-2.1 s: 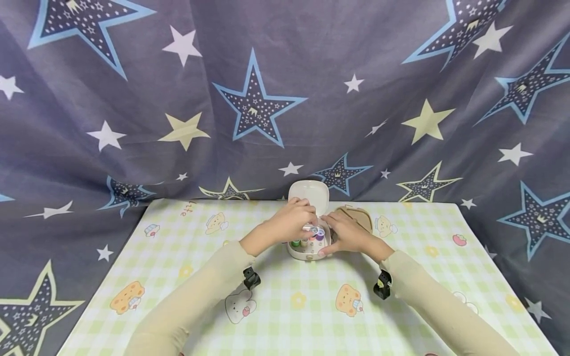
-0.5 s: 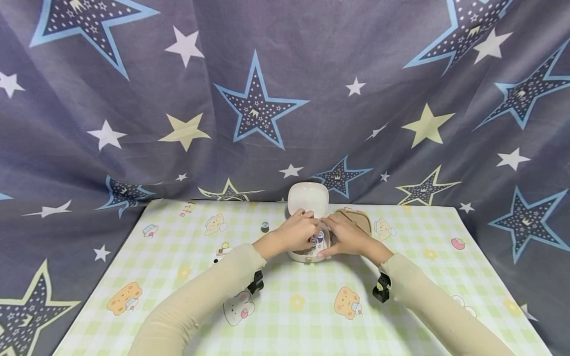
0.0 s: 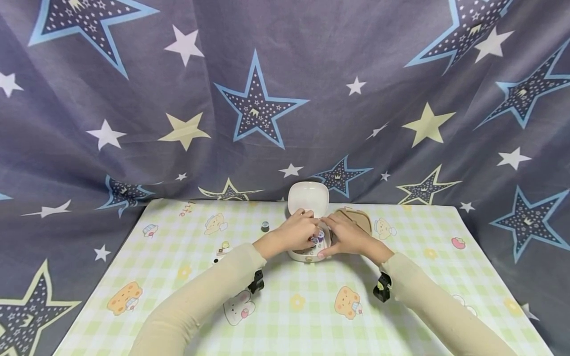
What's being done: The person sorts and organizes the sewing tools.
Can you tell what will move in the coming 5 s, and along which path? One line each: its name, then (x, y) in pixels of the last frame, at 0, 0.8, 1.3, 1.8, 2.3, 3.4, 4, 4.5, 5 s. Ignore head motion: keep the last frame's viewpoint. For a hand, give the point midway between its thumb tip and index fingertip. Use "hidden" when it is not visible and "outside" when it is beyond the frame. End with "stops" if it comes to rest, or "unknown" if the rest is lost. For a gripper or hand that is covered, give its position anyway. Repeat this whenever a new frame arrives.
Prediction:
left hand: (308, 242) (306, 242) (307, 241) (297, 221) (268, 215) (260, 223) (259, 224) (260, 224) (264, 222)

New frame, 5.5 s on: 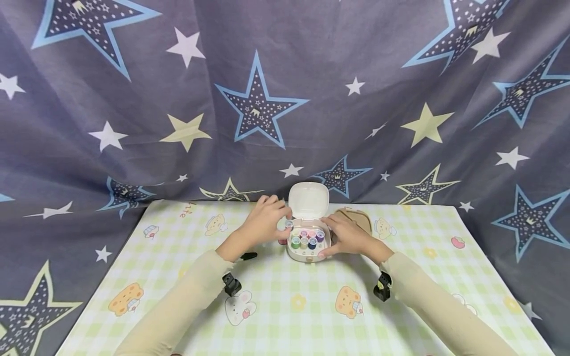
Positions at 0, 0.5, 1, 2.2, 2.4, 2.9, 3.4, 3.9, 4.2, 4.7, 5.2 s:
dark green thread spool: (289, 224) (308, 229) (319, 236) (322, 240) stops
left hand: (282, 223) (301, 229) (312, 234) (317, 241) stops

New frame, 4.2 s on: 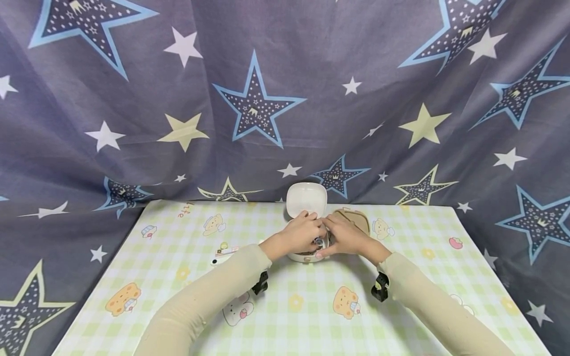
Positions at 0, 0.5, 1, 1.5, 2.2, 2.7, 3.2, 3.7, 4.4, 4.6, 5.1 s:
left hand: (314, 242) (314, 242) (314, 243) (314, 241) (298, 222) (283, 222) (283, 229) (286, 234) stops

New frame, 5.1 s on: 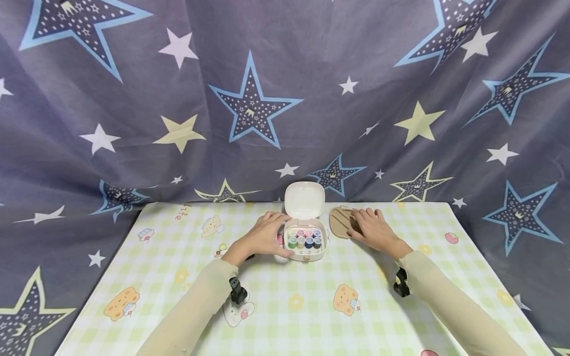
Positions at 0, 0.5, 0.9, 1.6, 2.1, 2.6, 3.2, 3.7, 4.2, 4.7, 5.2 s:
brown slotted insert tray: (348, 222) (348, 222) (347, 223) (347, 223) (349, 222) (346, 220) (328, 227) (315, 233) (308, 235) stops
right hand: (342, 221) (342, 224) (341, 224) (342, 227) (346, 226) (341, 222) (321, 225) (310, 233) (304, 233) (302, 235) (300, 235)

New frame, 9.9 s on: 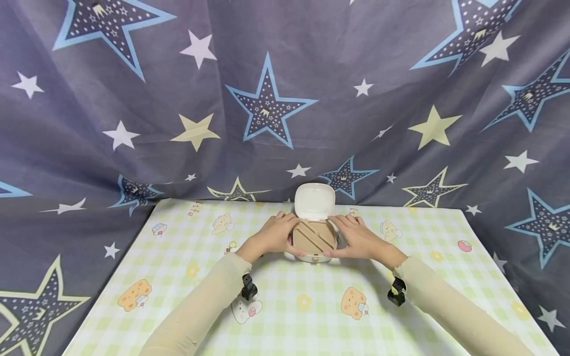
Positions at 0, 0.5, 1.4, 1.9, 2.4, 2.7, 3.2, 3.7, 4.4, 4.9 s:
black and white thread snips: hidden (245, 256) (245, 256) (244, 255) (244, 254) (244, 255) (244, 257) (248, 255) (258, 246) (285, 225)
left hand: (296, 237) (288, 225) (252, 237) (240, 255) (239, 256) (238, 256) (239, 257) (243, 256) (254, 244) (280, 223)

